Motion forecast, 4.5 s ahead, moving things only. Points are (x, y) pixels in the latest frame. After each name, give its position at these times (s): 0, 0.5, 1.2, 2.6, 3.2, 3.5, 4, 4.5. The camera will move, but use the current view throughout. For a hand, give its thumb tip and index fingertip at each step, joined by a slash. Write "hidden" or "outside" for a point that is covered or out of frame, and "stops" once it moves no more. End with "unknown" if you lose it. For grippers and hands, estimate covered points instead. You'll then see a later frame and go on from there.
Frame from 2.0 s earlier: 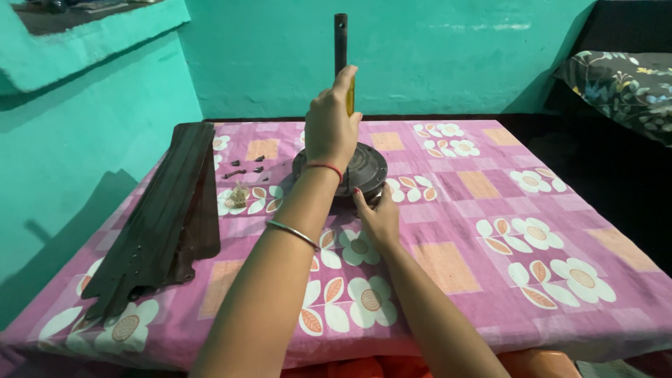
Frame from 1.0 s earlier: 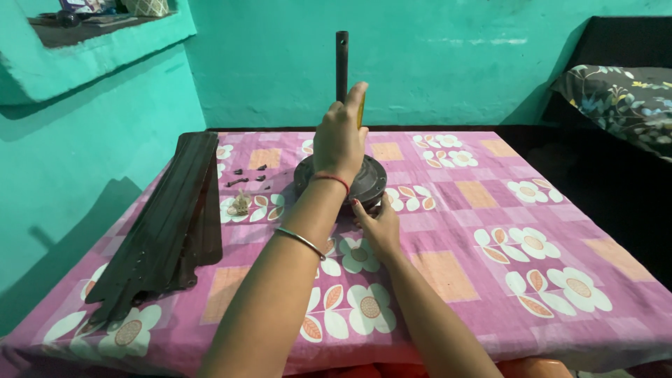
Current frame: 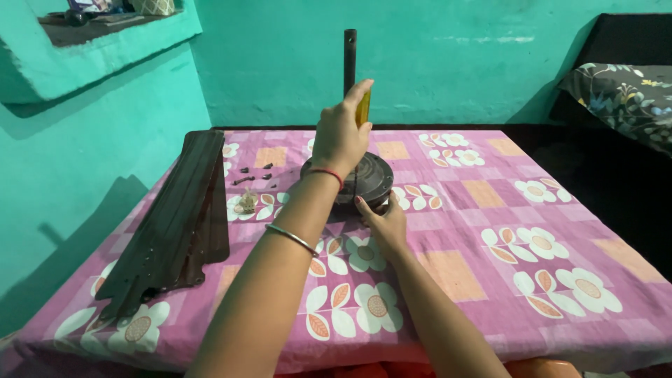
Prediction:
yellow-handled screwdriver: (361, 125) (353, 123) (361, 122) (273, 229) (272, 219) stops
left hand: (371, 124)/(370, 78) (364, 124)/(358, 79) (363, 125)/(366, 79) (287, 205)/(267, 196) (310, 173)/(308, 180) (309, 185)/(304, 190) (309, 184)/(303, 185) (317, 181)/(306, 179)
right hand: (358, 199)/(374, 195) (359, 200)/(375, 196) (357, 200)/(375, 196) (385, 190)/(381, 194) (390, 180)/(381, 190) (388, 171)/(380, 180) (386, 168)/(379, 179) (400, 177)/(392, 182)

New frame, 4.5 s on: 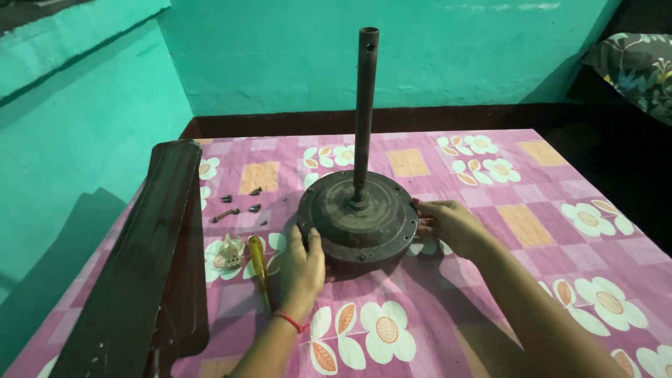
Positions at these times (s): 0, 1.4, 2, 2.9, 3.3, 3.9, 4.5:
off-white plastic clamp: (229, 253) (229, 253) (224, 241) (217, 222) (250, 212) (345, 212) (351, 211)
left hand: (316, 221)/(301, 213) (305, 218)/(309, 217) (235, 198)/(233, 193) (215, 215)/(222, 219) (243, 197)/(246, 197) (336, 226)/(339, 210) (341, 228)/(343, 212)
right hand: (420, 203)/(408, 207) (419, 218)/(406, 223) (385, 212)/(395, 198) (275, 227)/(272, 224) (304, 229)/(296, 221) (356, 238)/(351, 228) (364, 231)/(363, 220)

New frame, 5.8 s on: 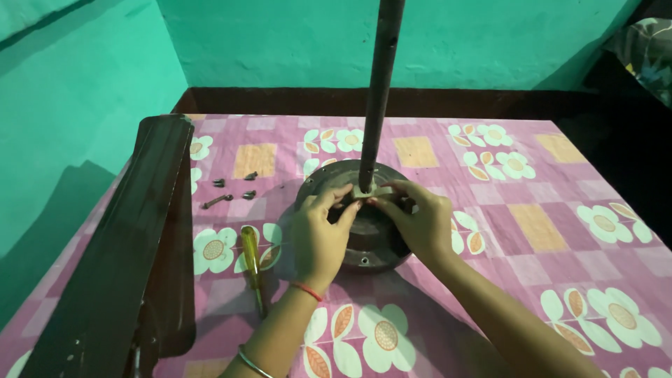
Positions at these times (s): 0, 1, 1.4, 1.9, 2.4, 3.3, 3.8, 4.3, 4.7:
right hand: (377, 203)/(387, 186) (379, 197)/(387, 176) (377, 199)/(386, 173) (379, 202)/(386, 178) (377, 199)/(381, 186) (377, 215)/(372, 194) (374, 203)/(377, 196) stops

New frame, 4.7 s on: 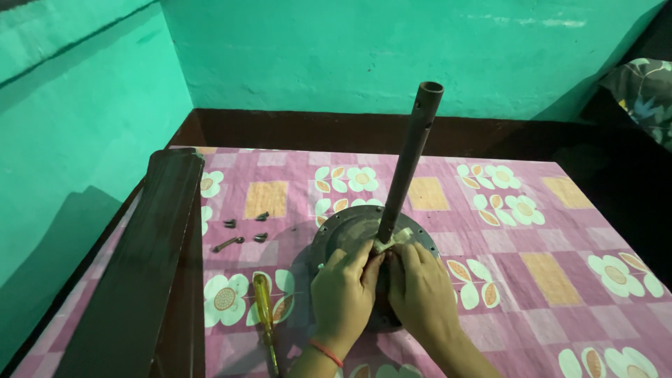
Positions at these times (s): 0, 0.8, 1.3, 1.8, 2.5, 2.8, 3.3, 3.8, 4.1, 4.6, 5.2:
yellow-handled screwdriver: (267, 331) (267, 331) (253, 327) (430, 270) (446, 319) (446, 318) (446, 319) (446, 318) (449, 321) (448, 317) (446, 310)
left hand: (380, 258)/(372, 239) (370, 245)/(346, 240) (378, 259)/(369, 240) (382, 250)/(374, 234) (380, 241)/(371, 226) stops
right hand: (392, 260)/(395, 251) (313, 276)/(302, 265) (261, 312)/(255, 303) (434, 292)/(439, 271) (455, 342)/(458, 319) (452, 341)/(459, 316) (450, 340)/(457, 316) (450, 341)/(456, 316) (452, 342)/(459, 319) (449, 336)/(461, 321) (453, 325)/(458, 314)

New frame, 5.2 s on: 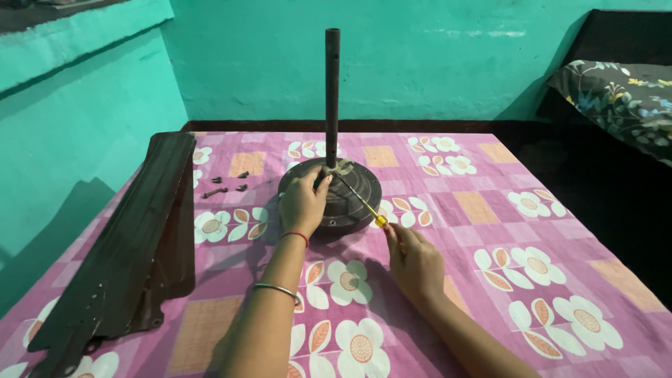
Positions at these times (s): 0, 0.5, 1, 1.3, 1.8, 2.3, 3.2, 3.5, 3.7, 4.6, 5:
yellow-handled screwdriver: (381, 222) (382, 220) (381, 221) (389, 220) (384, 220) (384, 219) (377, 222) (378, 215) (377, 212) (378, 209) (302, 182)
off-white plastic clamp: (338, 168) (338, 168) (338, 168) (339, 168) (338, 169) (338, 169) (342, 168) (341, 169) (341, 166) (341, 169) (355, 170)
left hand: (329, 177)/(324, 169) (329, 177)/(324, 171) (330, 177)/(325, 170) (330, 179)/(326, 171) (330, 178)/(325, 169) (329, 179)/(324, 171) (331, 171)/(331, 165) (331, 168)/(331, 164) (331, 167)/(329, 162) (331, 168)/(331, 163) (341, 172)/(338, 163)
right hand: (388, 233)/(392, 226) (387, 232)/(391, 226) (382, 237)/(391, 230) (393, 234)/(399, 230) (390, 235)/(392, 231) (391, 235)/(393, 229) (383, 236)/(381, 228) (389, 238)/(380, 220) (382, 233)/(378, 216) (400, 233)/(381, 214) (328, 216)/(316, 193)

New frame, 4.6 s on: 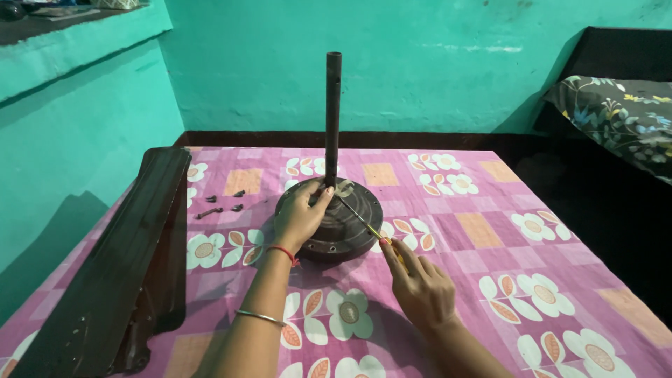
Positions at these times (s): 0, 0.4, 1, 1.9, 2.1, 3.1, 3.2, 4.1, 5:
yellow-handled screwdriver: (382, 239) (300, 214) (403, 233) (377, 233) stops
off-white plastic clamp: (341, 188) (357, 190) (342, 190) (341, 189) (340, 188) (343, 194) (343, 195) (339, 193) (337, 194)
left hand: (332, 187)/(331, 181) (342, 191)/(339, 182) (330, 193)/(328, 187) (332, 199)/(322, 184) (331, 198)/(320, 186) (330, 204)/(320, 192) (331, 205)/(321, 192) (329, 203)/(320, 192) (331, 199)/(325, 186)
right hand: (404, 258)/(385, 238) (328, 241)/(315, 218) (406, 254)/(408, 237) (350, 287)/(332, 281) (352, 286)/(336, 277) (347, 210)/(346, 201) (347, 210)/(346, 201) (342, 200)/(347, 183) (344, 198)/(343, 184)

